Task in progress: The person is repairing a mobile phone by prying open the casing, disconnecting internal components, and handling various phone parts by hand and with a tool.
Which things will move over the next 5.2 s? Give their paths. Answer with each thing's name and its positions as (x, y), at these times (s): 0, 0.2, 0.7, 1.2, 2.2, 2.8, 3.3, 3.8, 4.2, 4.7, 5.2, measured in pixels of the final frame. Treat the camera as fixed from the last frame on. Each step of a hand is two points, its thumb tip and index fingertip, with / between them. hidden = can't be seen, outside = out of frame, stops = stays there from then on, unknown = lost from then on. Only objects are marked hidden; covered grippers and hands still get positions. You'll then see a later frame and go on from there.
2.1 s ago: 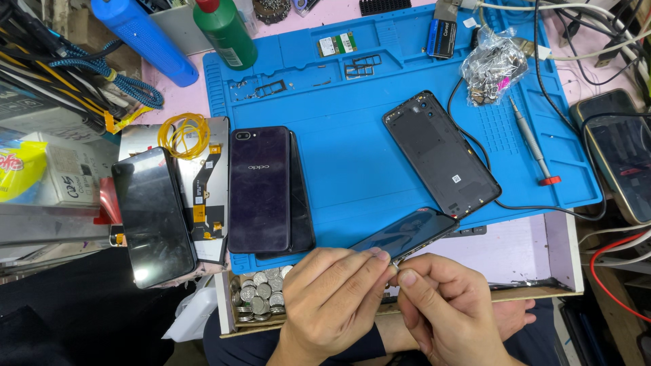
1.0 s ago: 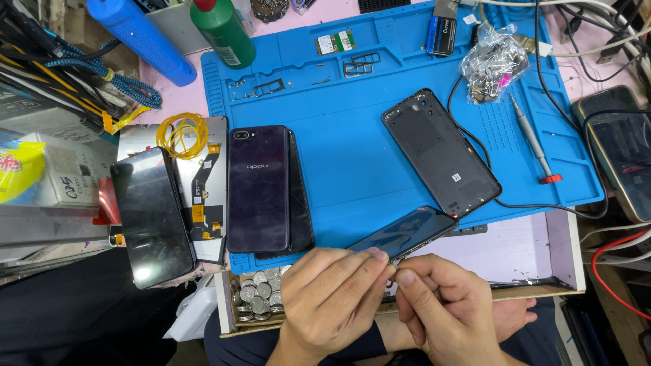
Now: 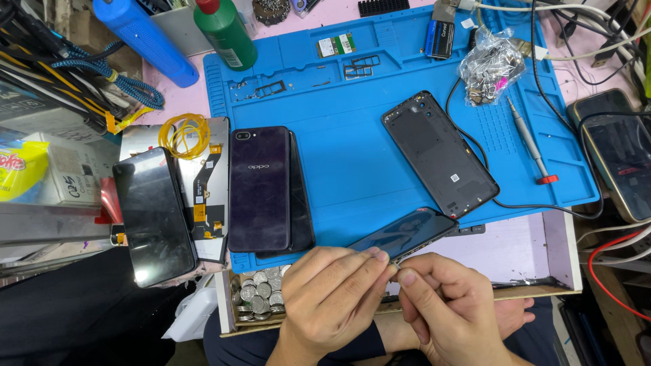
right hand: (409, 274)/(394, 276) (410, 275)/(396, 278) (413, 272)/(399, 270) (415, 276)/(410, 259) (415, 275)/(396, 268) (412, 278)/(398, 269) (410, 279)/(396, 267) (407, 280)/(394, 272) (405, 277)/(392, 272) stops

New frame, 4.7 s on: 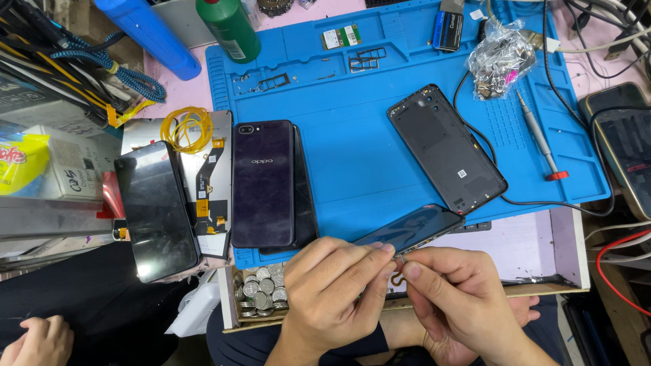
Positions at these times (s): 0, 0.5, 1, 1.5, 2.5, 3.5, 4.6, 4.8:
right hand: (417, 268)/(394, 268) (416, 267)/(393, 271) (402, 275)/(388, 266) (412, 275)/(394, 265) (414, 271)/(394, 265) (410, 276)/(393, 269) (416, 275)/(401, 271) (415, 274)/(400, 271)

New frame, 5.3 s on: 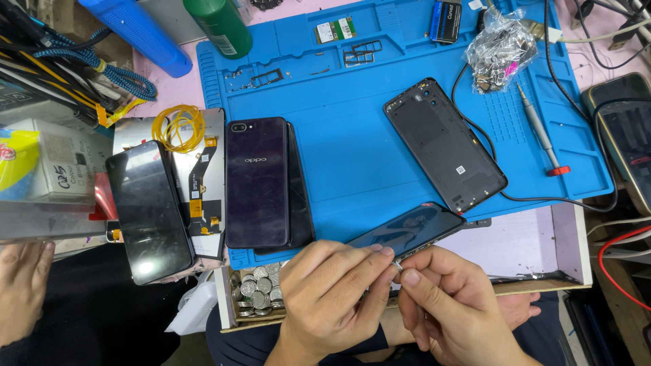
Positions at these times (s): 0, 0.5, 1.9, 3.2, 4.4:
right hand: (414, 273)/(399, 275) (413, 273)/(400, 274) (413, 274)/(400, 270) (416, 273)/(404, 268) (442, 268)/(427, 255)

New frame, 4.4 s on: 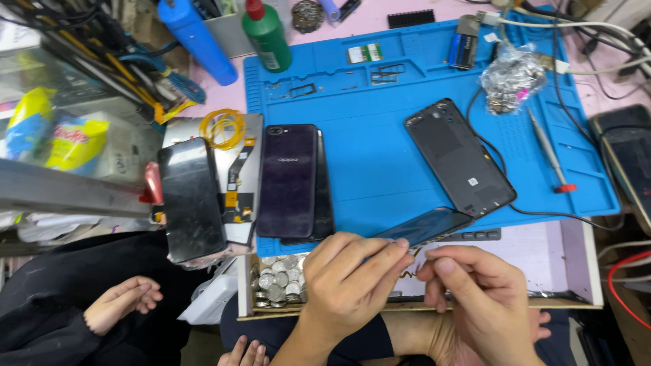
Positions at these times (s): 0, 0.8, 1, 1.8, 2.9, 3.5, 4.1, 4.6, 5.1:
black smartphone without back cover: (414, 231) (414, 255) (418, 260) (408, 253) (414, 224) stops
left hand: (412, 256)/(402, 243) (406, 261)/(399, 252) (411, 266)/(404, 256) (406, 262)/(393, 251) (401, 255)/(411, 231) (400, 254)/(410, 231) (397, 253)/(410, 232) (399, 254)/(409, 233) (403, 251)/(409, 231)

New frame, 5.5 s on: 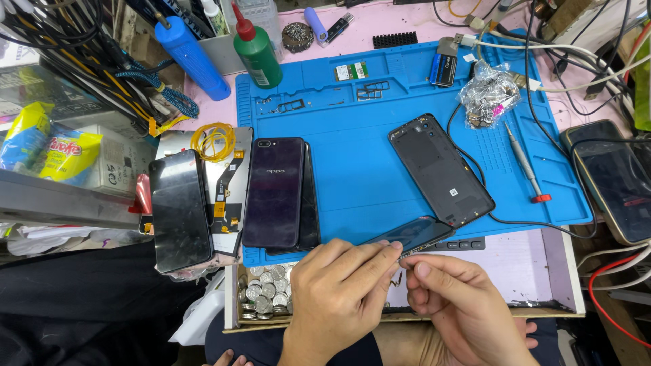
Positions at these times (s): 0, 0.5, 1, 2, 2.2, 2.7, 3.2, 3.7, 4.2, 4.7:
left hand: (393, 264)/(396, 243) (393, 265)/(397, 243) (406, 263)/(399, 240) (408, 259)/(397, 243) stops
right hand: (428, 268)/(409, 261) (418, 271)/(412, 261) (421, 270)/(405, 274) (419, 269)/(401, 271) (418, 268)/(400, 271) (417, 270)/(400, 272) (419, 270)/(405, 275) (417, 271)/(403, 271) (418, 272)/(406, 270) (436, 265)/(413, 260)

